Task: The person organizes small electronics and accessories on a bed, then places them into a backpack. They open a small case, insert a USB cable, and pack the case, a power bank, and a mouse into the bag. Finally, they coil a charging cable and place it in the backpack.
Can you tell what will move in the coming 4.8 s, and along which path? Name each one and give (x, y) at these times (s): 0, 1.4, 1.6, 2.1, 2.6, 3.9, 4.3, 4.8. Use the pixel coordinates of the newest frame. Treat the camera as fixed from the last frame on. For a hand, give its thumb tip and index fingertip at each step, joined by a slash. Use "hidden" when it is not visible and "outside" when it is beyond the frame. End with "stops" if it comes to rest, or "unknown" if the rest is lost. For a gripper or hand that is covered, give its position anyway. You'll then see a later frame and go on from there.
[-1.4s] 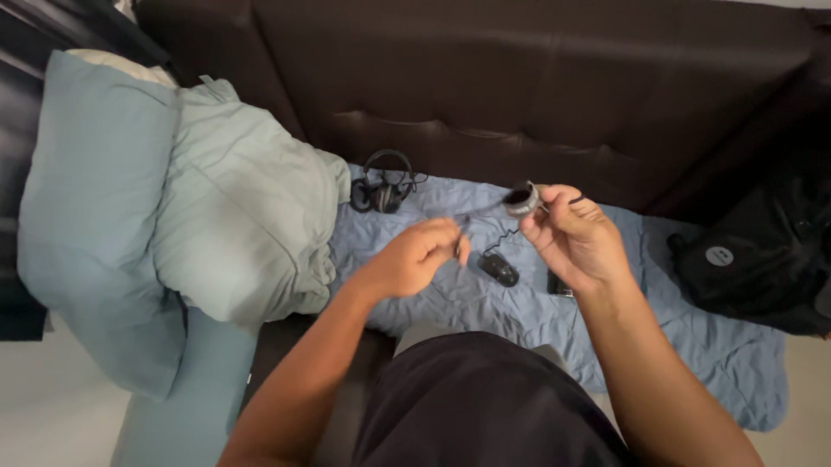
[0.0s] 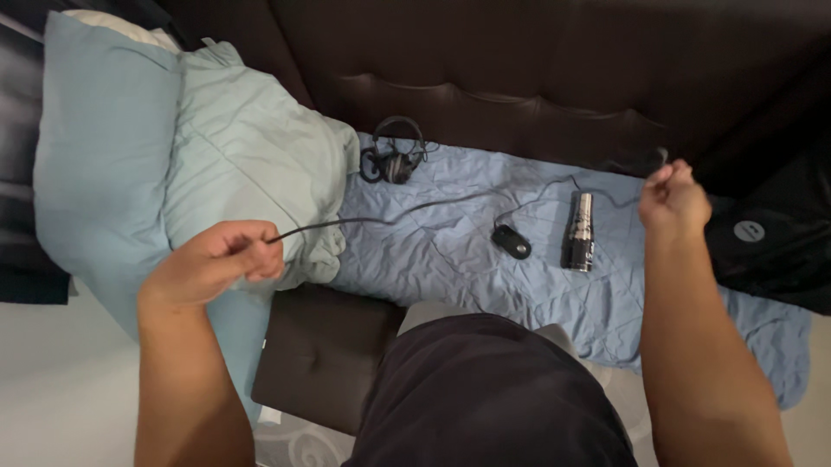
black USB mouse cable with grey strap: (448, 201) (546, 206) (546, 192) (576, 203) (526, 218) (531, 193) (572, 177) (649, 167)
left hand: (272, 253)/(259, 268) (489, 200)/(501, 171) (519, 191)/(534, 207) (516, 211)/(514, 216) (490, 160)/(499, 181) (507, 165)/(535, 167) (563, 165)/(582, 171) (563, 209)/(556, 217)
right hand: (688, 165)/(679, 160) (580, 225)/(536, 208) (584, 227)/(545, 201) (636, 195)/(613, 181) (563, 211)/(549, 199) (532, 205)/(528, 183) (548, 206)/(551, 177) (630, 168)/(621, 164)

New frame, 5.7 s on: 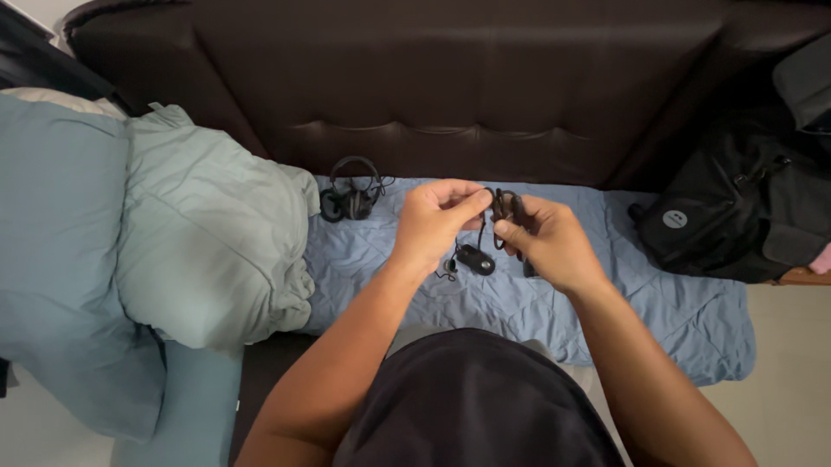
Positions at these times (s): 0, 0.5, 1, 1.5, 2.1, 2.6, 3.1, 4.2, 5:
black USB mouse cable with grey strap: (505, 213) (545, 187) (573, 182) (519, 201) (559, 180) (518, 203) (508, 200) (530, 224) (513, 232)
left hand: (484, 193)/(486, 190) (497, 195)/(514, 183) (495, 238)/(494, 232) (502, 187)/(503, 183) (505, 253)/(505, 233) (486, 204)/(483, 193) (501, 189)/(486, 183) (486, 231)/(494, 220) (486, 253)/(492, 225)
right hand: (496, 227)/(494, 221) (527, 193)/(519, 191) (558, 184)/(551, 181) (509, 215)/(502, 203) (531, 189)/(531, 188) (506, 216)/(502, 204) (490, 212)/(489, 205) (523, 234)/(518, 220) (506, 238)/(503, 242)

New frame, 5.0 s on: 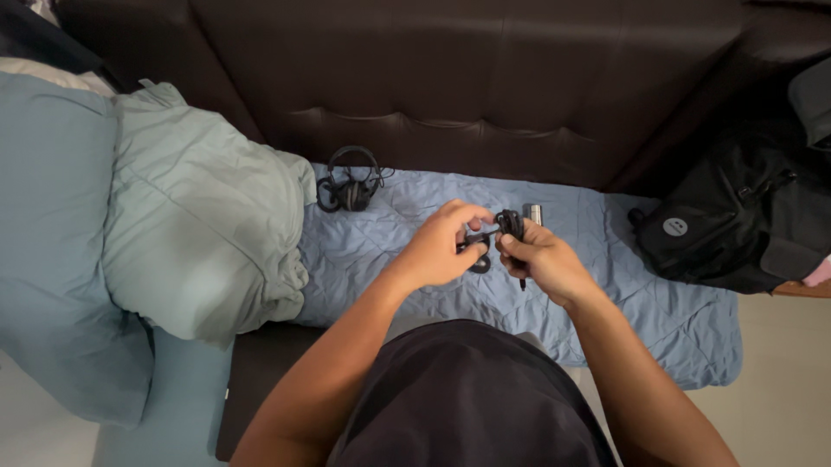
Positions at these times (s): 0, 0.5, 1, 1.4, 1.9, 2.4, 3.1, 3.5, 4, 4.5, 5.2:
black USB mouse cable with grey strap: (510, 231) (505, 234) (506, 224) (503, 227) (493, 236) (485, 242) (497, 248) (503, 257) (516, 247) (504, 251) (512, 240)
left hand: (482, 252)/(489, 223) (479, 231)/(472, 217) (471, 219)/(478, 203) (477, 226)/(467, 215) (478, 232)/(470, 228) (476, 237)/(456, 239) (470, 234)/(466, 232) (474, 271)/(474, 261) (474, 261)/(490, 259) (464, 249)/(466, 247) (501, 243)/(491, 238)
right hand: (503, 236)/(500, 241) (498, 237)/(492, 242) (496, 229)/(488, 230) (495, 233)/(486, 233) (487, 240)/(479, 243) (479, 247)/(474, 249) (490, 262)/(487, 258) (500, 271)/(503, 272) (508, 260)/(507, 261) (497, 264)/(499, 265) (504, 251)/(497, 254)

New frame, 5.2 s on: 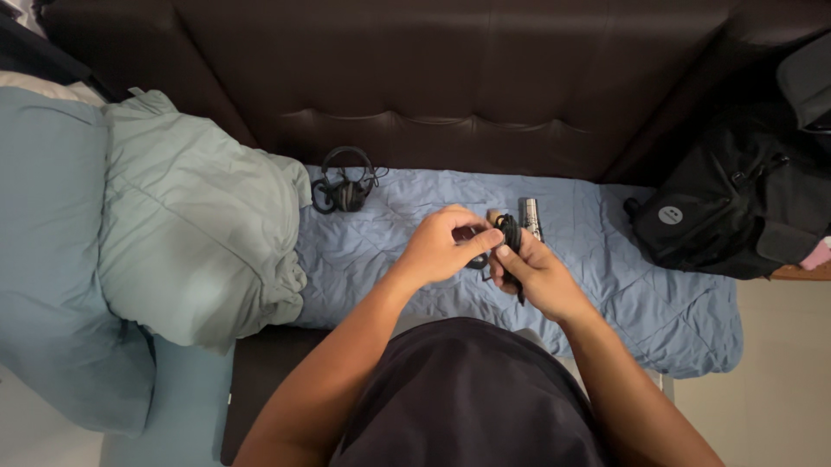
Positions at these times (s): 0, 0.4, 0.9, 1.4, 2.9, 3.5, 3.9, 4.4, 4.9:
black USB mouse cable with grey strap: (508, 236) (503, 241) (503, 238) (510, 241) (537, 241) (483, 235) (458, 237) (448, 239) (483, 212)
left hand: (496, 239)/(487, 234) (488, 241)/(474, 251) (488, 240)/(466, 260) (488, 243)/(485, 250) (486, 264)/(483, 258) (436, 238)/(437, 230) (424, 243)/(418, 244) (415, 234)/(413, 236) (426, 233)/(421, 235)
right hand: (499, 247)/(492, 250) (490, 262)/(486, 252) (498, 251)/(495, 250) (500, 253)/(498, 255) (538, 231)/(533, 243) (481, 231)/(471, 237) (458, 227)/(453, 233) (450, 232)/(443, 241) (475, 204)/(471, 212)

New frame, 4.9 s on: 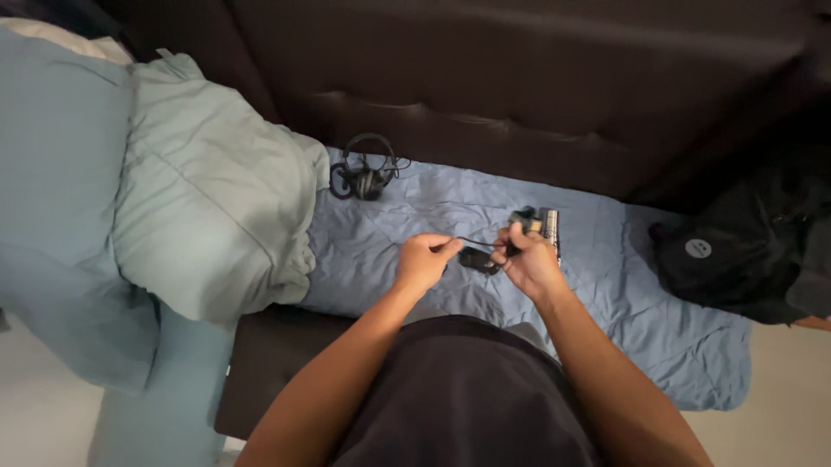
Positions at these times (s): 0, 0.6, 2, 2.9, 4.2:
black USB mouse cable with grey strap: (522, 230) (477, 238) (516, 261) (485, 220) (496, 208)
black wired mouse: (478, 261) hidden hidden (465, 250) (483, 255)
left hand: (460, 243)/(454, 243) (464, 232)/(462, 230) (490, 250)/(488, 237) (472, 220)/(469, 209) (457, 211)/(463, 206)
right hand: (515, 220)/(509, 228) (468, 248)/(468, 256) (506, 261)/(500, 263) (482, 235)/(480, 218) (483, 211)/(484, 219)

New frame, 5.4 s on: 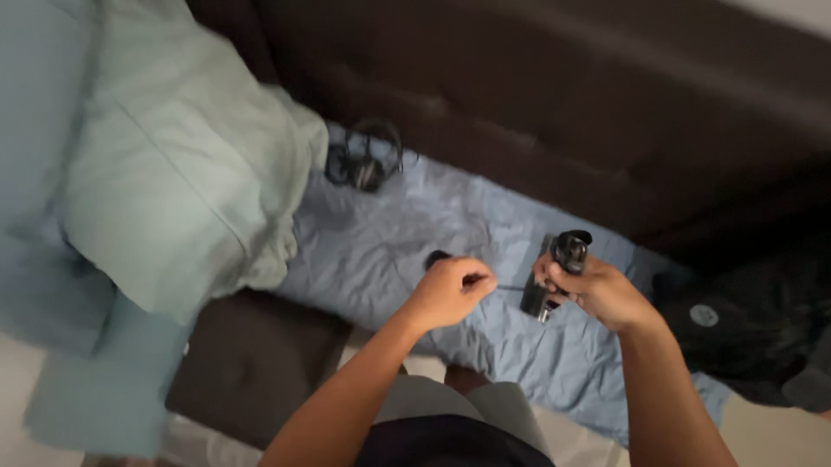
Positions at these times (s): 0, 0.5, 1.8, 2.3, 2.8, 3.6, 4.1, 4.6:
black USB mouse cable with grey strap: (569, 254) (830, 326) outside (745, 443) outside outside (744, 398) (664, 341)
black wired mouse: (439, 262) (495, 396) (540, 437) (491, 448) outside outside (550, 451) hidden
left hand: (494, 283)/(491, 281) (529, 302)/(528, 300) (541, 323)/(534, 309) (600, 350)/(593, 350) (654, 439)/(653, 415) (692, 438)/(732, 400) outside/(775, 378) (672, 403)/(706, 368)
right hand: (549, 265)/(542, 275) outside/(769, 345) outside outside/(644, 451) outside outside (632, 404)/(649, 376) (598, 400)/(618, 322)

